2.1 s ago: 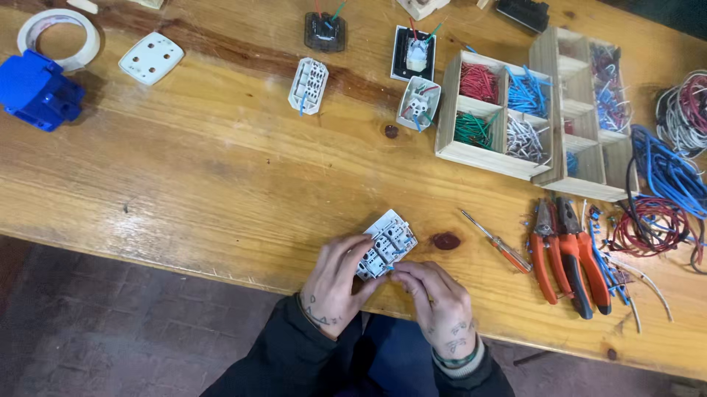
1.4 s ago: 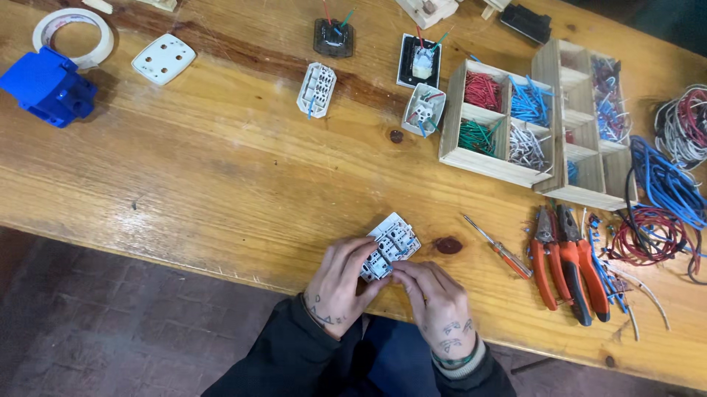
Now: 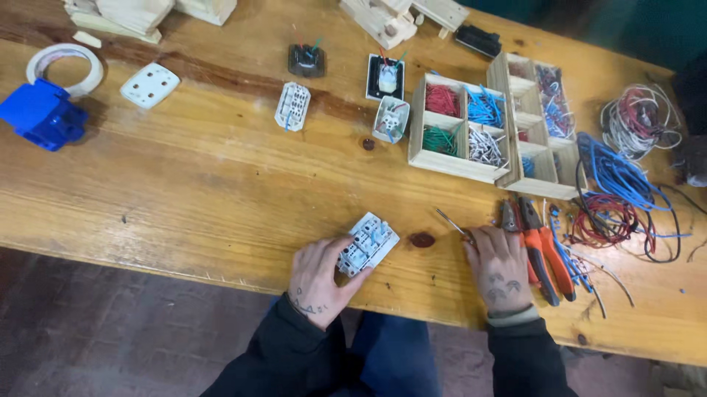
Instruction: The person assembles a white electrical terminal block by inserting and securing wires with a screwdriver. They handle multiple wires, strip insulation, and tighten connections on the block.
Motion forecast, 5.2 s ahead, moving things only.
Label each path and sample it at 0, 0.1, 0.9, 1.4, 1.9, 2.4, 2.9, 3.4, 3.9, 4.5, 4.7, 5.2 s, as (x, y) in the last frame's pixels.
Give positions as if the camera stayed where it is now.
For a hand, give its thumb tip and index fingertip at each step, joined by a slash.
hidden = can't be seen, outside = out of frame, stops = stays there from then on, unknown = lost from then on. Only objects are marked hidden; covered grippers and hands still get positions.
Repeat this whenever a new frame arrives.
orange-handled screwdriver: (465, 235) (465, 235) (400, 300) (397, 289) (395, 295) (401, 288) (397, 288) (394, 293) (405, 293) (401, 284) (399, 284) (406, 289)
left hand: (369, 268)/(352, 237) (370, 267)/(352, 237) (363, 270)/(355, 252) stops
right hand: (466, 244)/(474, 234) (465, 244)/(472, 234) (399, 317)/(401, 297) (404, 303)/(394, 288) (403, 291)/(385, 287) (402, 302)/(399, 287) (412, 300)/(395, 288) (398, 296)/(381, 281) (405, 304)/(400, 290) (412, 295)/(392, 280) (401, 298)/(387, 279) (417, 297)/(401, 284)

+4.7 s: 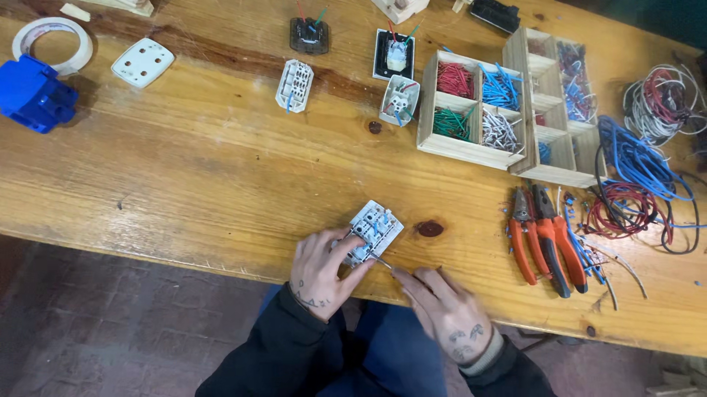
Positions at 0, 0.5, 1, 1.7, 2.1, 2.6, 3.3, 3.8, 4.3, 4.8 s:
right hand: (407, 290)/(393, 270) (423, 287)/(406, 273) (417, 291)/(404, 275) (414, 285)/(396, 281) (408, 291)/(403, 275) (400, 291)/(391, 270) (409, 297)/(401, 279) (401, 294)/(394, 270) (411, 279)/(385, 270) (409, 289)/(397, 272)

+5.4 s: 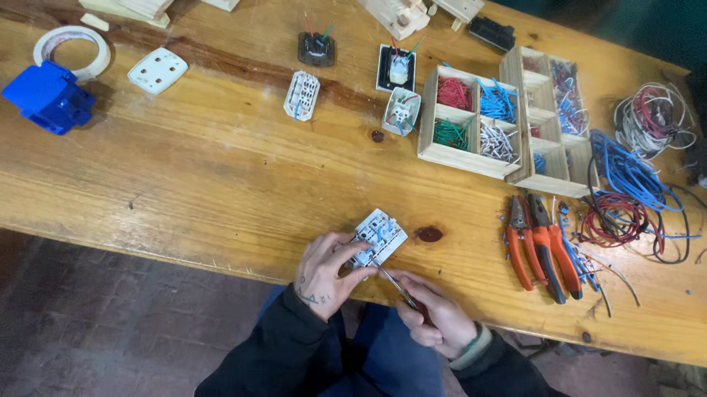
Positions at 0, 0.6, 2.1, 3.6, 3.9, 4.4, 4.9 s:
orange-handled screwdriver: (404, 293) (405, 287) (406, 285) (457, 247) stops
left hand: (377, 271)/(369, 246) (377, 272)/(370, 248) (378, 275)/(371, 250) (367, 270)/(365, 228) stops
right hand: (405, 283)/(381, 273) (407, 302)/(399, 280) (427, 291)/(394, 276) (459, 254)/(467, 241) (490, 263)/(485, 253) (533, 142)/(530, 132) (483, 146)/(482, 136)

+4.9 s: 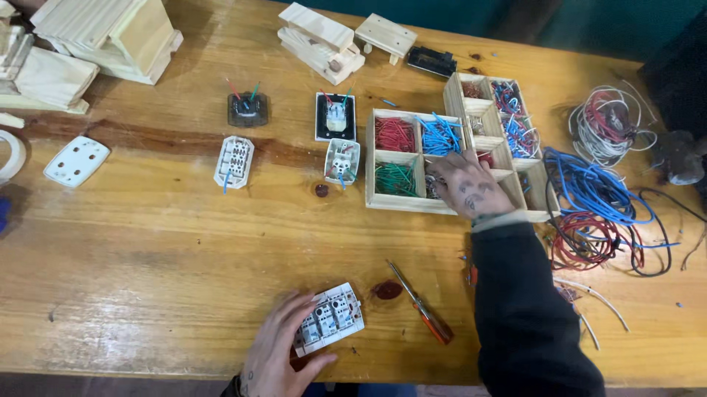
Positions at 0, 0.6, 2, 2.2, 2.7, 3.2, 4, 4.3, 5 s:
white electrical terminal block: (327, 319) (326, 320) (315, 309) (312, 308) stops
short white wire piece: hidden hidden (352, 290) (350, 292) (354, 273) stops
short white wire piece: hidden hidden (336, 287) (333, 290) (331, 303) (331, 304) (330, 307) (327, 311) (314, 311)
left hand: (338, 354)/(314, 301) (334, 351)/(315, 307) (319, 334)/(298, 298) (316, 334)/(296, 297) (312, 331)/(293, 299) (311, 331)/(292, 299) (314, 332)/(296, 299) (314, 335)/(296, 302) (314, 334)/(294, 297)
right hand: (433, 184)/(431, 174) (446, 172)/(445, 170) (346, 293)/(336, 283) (342, 298)/(332, 286) (337, 310)/(330, 301) (341, 309)/(335, 300) (337, 316)/(331, 307) (333, 320)/(328, 314) (324, 315)/(321, 313)

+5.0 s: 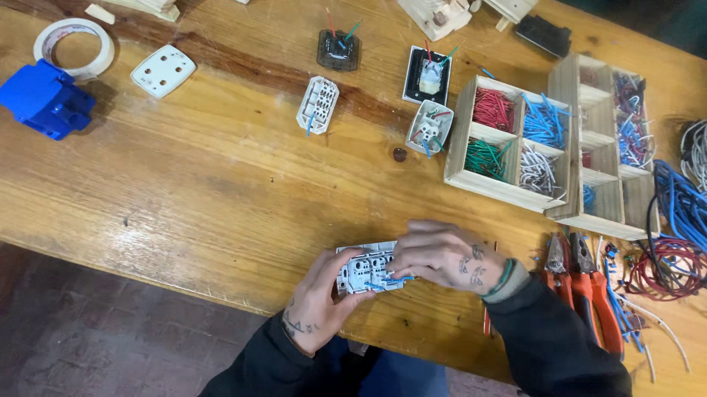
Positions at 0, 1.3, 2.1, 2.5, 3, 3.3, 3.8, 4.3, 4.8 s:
right hand: (401, 278)/(392, 275) (391, 279)/(383, 275) (397, 279)/(386, 277) (385, 273)/(384, 272) (381, 271)/(385, 271) (382, 262)/(383, 259) (554, 155)/(551, 151) (526, 171)/(528, 167) (546, 168)/(545, 165)

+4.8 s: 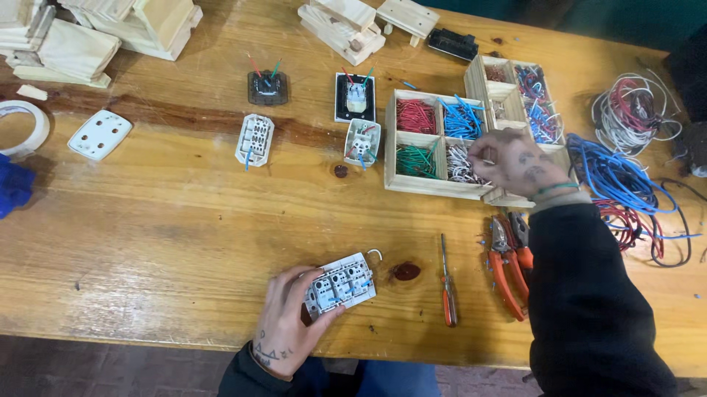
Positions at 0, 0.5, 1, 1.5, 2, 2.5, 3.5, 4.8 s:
white electrical terminal block: (339, 286) (340, 286) (340, 284) (338, 297) (326, 290) (315, 293) stops
short white wire piece: (377, 251) (377, 251) (377, 251) (372, 250) (341, 270) (315, 296) (300, 298) hidden
left hand: (342, 306)/(318, 270) (341, 306)/(318, 272) (340, 306)/(319, 271) (335, 321)/(322, 276) (326, 313)/(314, 277) (323, 313)/(303, 275) stops
right hand: (472, 161)/(471, 159) (483, 150)/(478, 143) (483, 141)/(483, 124) (376, 255)/(370, 238) (349, 276)/(341, 263) (326, 296)/(328, 293) (318, 305)/(316, 297) (315, 305)/(316, 302)

